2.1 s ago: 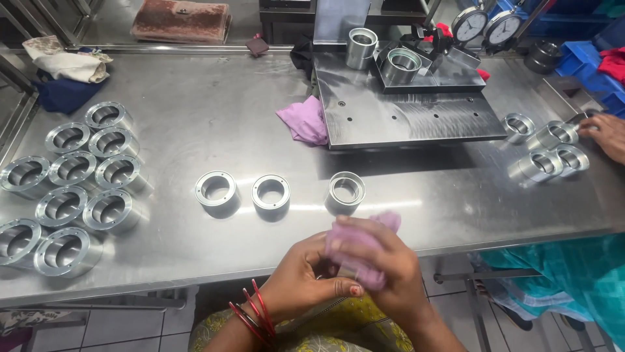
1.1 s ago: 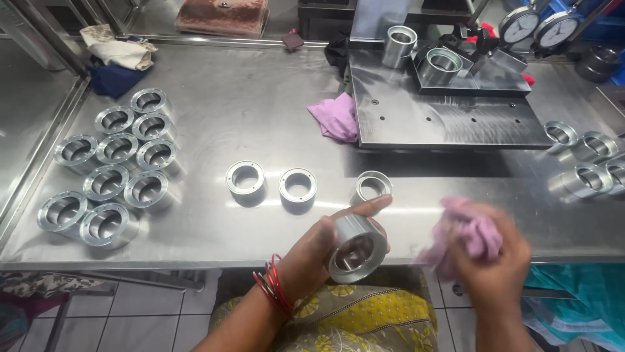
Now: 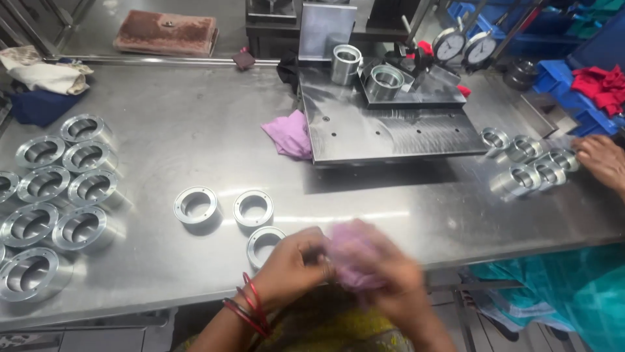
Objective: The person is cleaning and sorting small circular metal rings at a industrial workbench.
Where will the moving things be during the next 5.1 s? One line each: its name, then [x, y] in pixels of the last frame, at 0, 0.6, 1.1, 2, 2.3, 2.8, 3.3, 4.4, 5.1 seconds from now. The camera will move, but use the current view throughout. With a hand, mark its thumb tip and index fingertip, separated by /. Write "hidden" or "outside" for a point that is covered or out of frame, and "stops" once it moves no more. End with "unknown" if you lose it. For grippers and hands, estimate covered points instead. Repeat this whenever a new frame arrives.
pink wiping cloth: [353, 254] [353, 251] [396, 281] [384, 211] [391, 207] [374, 228] [384, 230] [305, 198] [307, 199]
steel ring: [327, 258] [338, 273] [353, 246] [318, 240] [304, 231] hidden hidden [229, 185] [229, 185]
steel ring: [518, 181] [518, 181] [518, 181] [518, 181] [518, 181] [530, 169] [507, 201] [433, 107] [392, 201]
steel ring: [547, 175] [547, 175] [547, 175] [547, 175] [547, 175] [547, 175] [547, 175] [547, 175] [532, 178]
left hand: [341, 266]/[336, 260] [342, 307]/[326, 292] [318, 261]/[340, 238] [342, 270]/[342, 219] [319, 254]/[314, 214] [306, 226]/[300, 195] [393, 251]/[388, 214] [363, 218]/[358, 212] [369, 233]/[386, 206]
right hand: [366, 257]/[370, 225] [342, 271]/[333, 241] [377, 283]/[377, 243] [379, 233]/[371, 204] [397, 224]/[386, 199] [488, 181]/[505, 162] [493, 212]/[504, 205] [428, 129]/[439, 121] [523, 181]/[553, 169]

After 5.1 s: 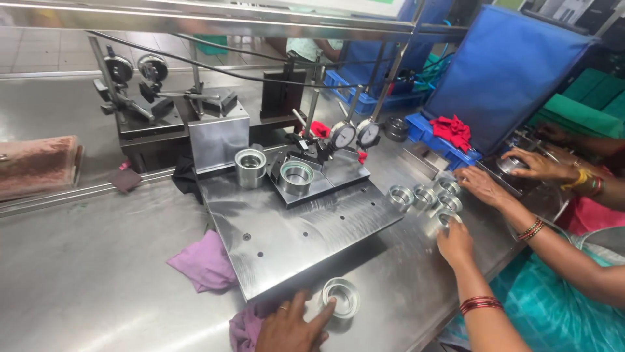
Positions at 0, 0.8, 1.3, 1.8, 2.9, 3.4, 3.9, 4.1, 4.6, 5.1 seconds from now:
steel ring: [340, 298] [328, 313] [325, 318] [325, 338] stops
steel ring: [444, 223] [345, 164] [363, 214] [319, 299] stops
steel ring: hidden [422, 229] [422, 229] [422, 229] [336, 162] [388, 246] [367, 296] stops
steel ring: hidden hidden hidden hidden [427, 217] [427, 217] [436, 214] [438, 211] [393, 188] [346, 160]
left hand: [325, 339]/[334, 301] [335, 327]/[313, 324] [316, 321]/[307, 325] [318, 331]/[334, 300] [316, 346]/[320, 315] [313, 338]/[314, 318] [315, 341]/[317, 310] stops
right hand: [438, 226]/[455, 210] [343, 180]/[346, 168] [373, 232]/[377, 221] [387, 277]/[387, 262] [343, 173]/[345, 163] [404, 259]/[406, 249] [429, 223]/[430, 220] [432, 224]/[434, 209] [392, 201]/[400, 191] [349, 171]/[343, 162]

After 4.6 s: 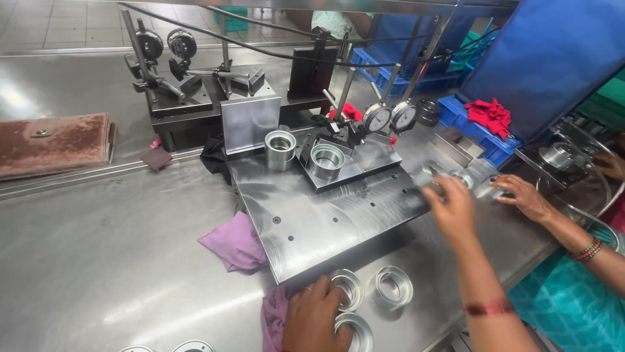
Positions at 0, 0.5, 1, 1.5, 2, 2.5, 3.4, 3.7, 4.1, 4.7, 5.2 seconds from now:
steel ring: [427, 178] [376, 146] [430, 246] [395, 249] stops
steel ring: hidden [473, 203] [473, 203] [478, 203] [456, 192] [374, 145] [424, 278] stops
steel ring: hidden hidden [419, 182] [419, 182] [419, 182] [419, 182] [419, 182] [429, 218] [433, 180] [379, 158] [441, 251]
left hand: [340, 328]/[342, 303] [339, 330]/[341, 301] [338, 322]/[341, 299] [338, 325]/[341, 299] [336, 321]/[348, 294] [339, 324]/[346, 298] [344, 317]/[340, 298] [350, 318]/[343, 297] [341, 323]/[344, 297] stops
right hand: [423, 192]/[433, 181] [378, 158]/[372, 148] [435, 259]/[439, 250] [468, 215]/[480, 201] [458, 206]/[465, 199] [376, 158]/[373, 146] [439, 206]/[435, 192] [426, 220]/[432, 206] [429, 194]/[434, 185] [380, 175]/[388, 165] [437, 264]/[441, 256]

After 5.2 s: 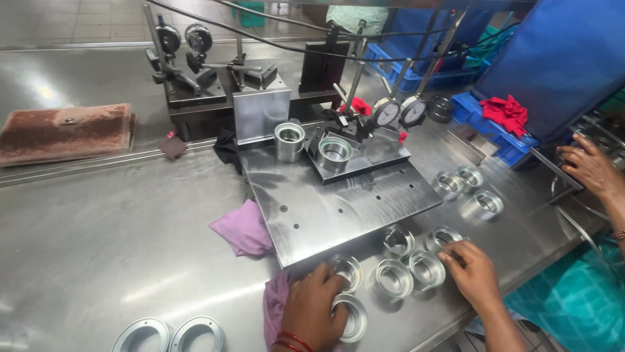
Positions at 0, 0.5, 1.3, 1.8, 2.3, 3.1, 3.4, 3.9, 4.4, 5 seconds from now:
pink wiping cloth: [276, 305] [276, 305] [258, 329] [263, 302] [268, 280] [396, 295] [382, 337] outside outside outside
steel ring: [143, 338] [143, 338] [126, 340] [81, 317] [10, 311] outside stops
steel ring: hidden outside outside [143, 344] [84, 307] outside stops
steel ring: [197, 337] [197, 337] [185, 338] [144, 300] [75, 276] [92, 319] stops
steel ring: [349, 318] [349, 318] hidden hidden hidden outside outside outside outside outside
steel ring: [394, 280] [377, 287] [353, 327] stops
steel ring: [397, 242] [376, 251] [340, 278] stops
steel ring: [426, 270] [403, 271] [375, 291] stops
steel ring: [444, 242] [401, 242] [362, 254] stops
left hand: [339, 308]/[343, 287] [333, 313]/[337, 292] outside/[170, 348] [134, 333]/[136, 295] [77, 293]/[76, 269] outside outside outside outside outside
right hand: [439, 255]/[444, 247] [381, 276]/[381, 259] outside/[253, 321] [267, 331]/[261, 308] [269, 293]/[261, 286] [414, 322]/[415, 289] [393, 351]/[388, 324] outside outside outside

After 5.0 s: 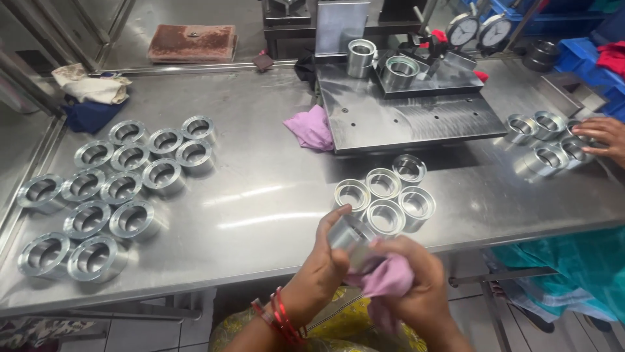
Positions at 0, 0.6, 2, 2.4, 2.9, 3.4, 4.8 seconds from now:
pink wiping cloth: [387, 282] [416, 214] [371, 247] [410, 291] [381, 280] [414, 223] [378, 302]
steel ring: [352, 241] [325, 232] [219, 213] stops
steel ring: [353, 198] [353, 198] [348, 267] [380, 249] [347, 238] [264, 236] [255, 233]
steel ring: [385, 218] [385, 218] [385, 218] [385, 218] [385, 218] [385, 218] [376, 260]
left hand: [334, 253]/[352, 208] [350, 249]/[342, 214] [376, 289]/[377, 257] [353, 270]/[361, 262] [329, 222]/[347, 205] [300, 230]/[306, 218] [376, 294]/[366, 276]
right hand: [377, 282]/[381, 249] [424, 232]/[410, 202] [349, 282]/[349, 246] [406, 279]/[391, 248] [368, 291]/[373, 250] [421, 238]/[413, 203] [385, 268]/[374, 252]

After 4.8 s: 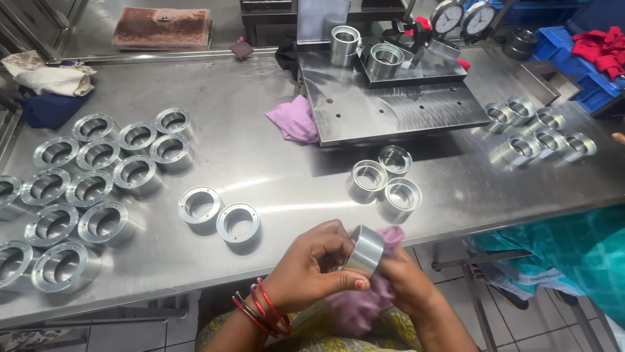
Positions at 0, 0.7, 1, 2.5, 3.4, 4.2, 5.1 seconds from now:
pink wiping cloth: [365, 293] [385, 284] [416, 203] [395, 258] [417, 274] [462, 223] [391, 232]
steel ring: [363, 251] [335, 232] [318, 233] [263, 195] stops
steel ring: [368, 179] [368, 179] [368, 179] [375, 246] [366, 223] [288, 224] [288, 224]
steel ring: [401, 198] [401, 198] [401, 198] [401, 198] [401, 198] [408, 205] [373, 257]
left hand: [364, 287]/[353, 269] [306, 216]/[340, 195] [306, 236]/[351, 197] [378, 265]/[369, 259] [351, 221]/[368, 195] [391, 233]/[408, 214] [399, 284]/[401, 254]
right hand: [372, 259]/[360, 243] [373, 271]/[370, 243] [408, 208]/[419, 174] [369, 245]/[366, 218] [393, 261]/[386, 240] [425, 230]/[434, 201] [381, 256]/[372, 231]

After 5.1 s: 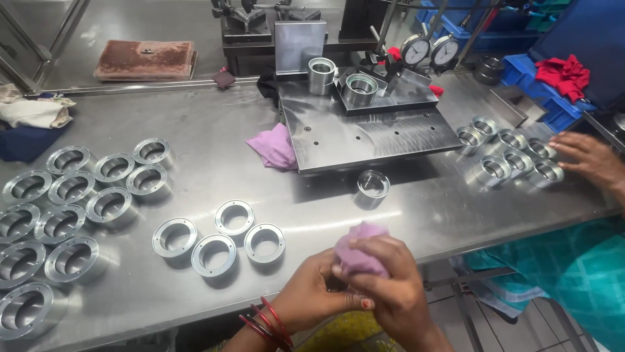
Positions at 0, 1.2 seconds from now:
pink wiping cloth: [361, 250] [409, 213]
steel ring: [342, 277] [322, 224]
left hand: [368, 303]/[372, 272] [352, 235]/[329, 202]
right hand: [353, 275]/[342, 250] [401, 229]/[406, 200]

